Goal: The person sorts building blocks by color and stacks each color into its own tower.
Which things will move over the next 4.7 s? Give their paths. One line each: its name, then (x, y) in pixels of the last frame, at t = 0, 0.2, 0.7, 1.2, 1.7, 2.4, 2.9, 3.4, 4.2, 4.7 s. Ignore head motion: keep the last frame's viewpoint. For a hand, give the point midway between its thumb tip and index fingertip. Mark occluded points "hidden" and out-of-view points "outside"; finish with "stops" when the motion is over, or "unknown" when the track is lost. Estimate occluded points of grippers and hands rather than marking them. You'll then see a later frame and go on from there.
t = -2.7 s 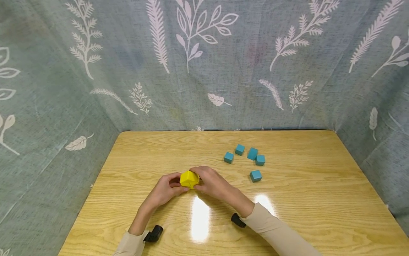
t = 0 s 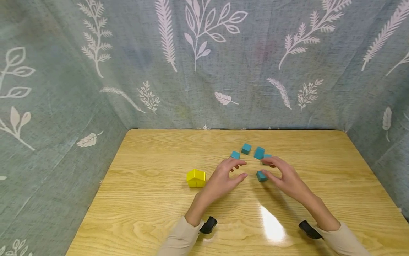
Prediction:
blue cube block: (261, 176) (261, 176) (261, 176) (262, 175) (254, 181) (247, 185) stops
left hand: (243, 170) (248, 172) (257, 175) (258, 177) (251, 183) (243, 187) stops
right hand: (257, 168) (262, 168) (263, 172) (260, 176) (252, 182) (243, 187) (242, 187) (252, 176) (265, 160) (265, 160)

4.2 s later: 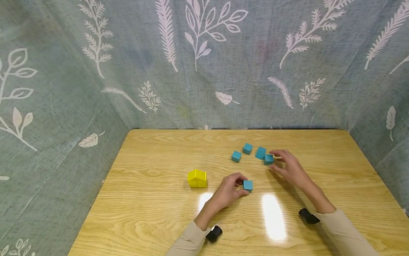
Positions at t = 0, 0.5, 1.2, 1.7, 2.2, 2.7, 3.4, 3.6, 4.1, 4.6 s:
blue cube block: (268, 159) (268, 159) (266, 173) (262, 182) (257, 185) stops
right hand: (266, 160) (266, 160) (263, 175) (259, 184) (254, 187) (252, 187) (250, 166) (247, 161) (237, 154) (230, 156)

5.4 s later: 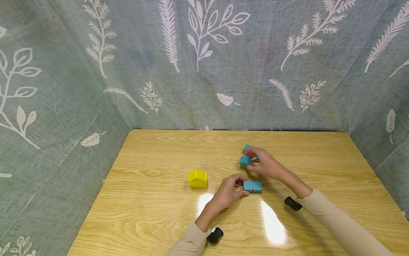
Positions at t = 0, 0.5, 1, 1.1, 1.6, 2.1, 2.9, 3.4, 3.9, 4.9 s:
blue cube block: (245, 161) (255, 166) (258, 174) (257, 176) (251, 182) stops
right hand: (241, 162) (250, 167) (254, 176) (253, 178) (248, 184) (245, 184) (249, 178) (253, 164) (249, 153) (242, 150)

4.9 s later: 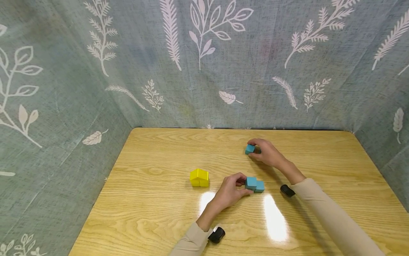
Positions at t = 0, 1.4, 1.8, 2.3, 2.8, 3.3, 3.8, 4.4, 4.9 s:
blue cube block: (250, 149) (264, 166) (265, 176) (261, 182) stops
right hand: (245, 149) (258, 167) (260, 178) (256, 184) (258, 178) (263, 165) (260, 154) stops

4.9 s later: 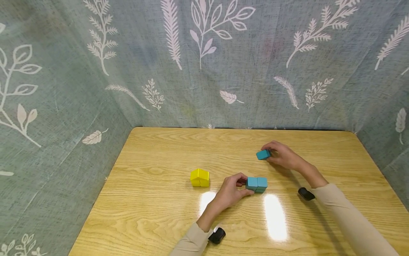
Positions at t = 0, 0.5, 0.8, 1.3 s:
blue triangular block: (263, 154) (269, 158) (272, 164) (272, 172)
right hand: (260, 155) (266, 159) (269, 165) (271, 174)

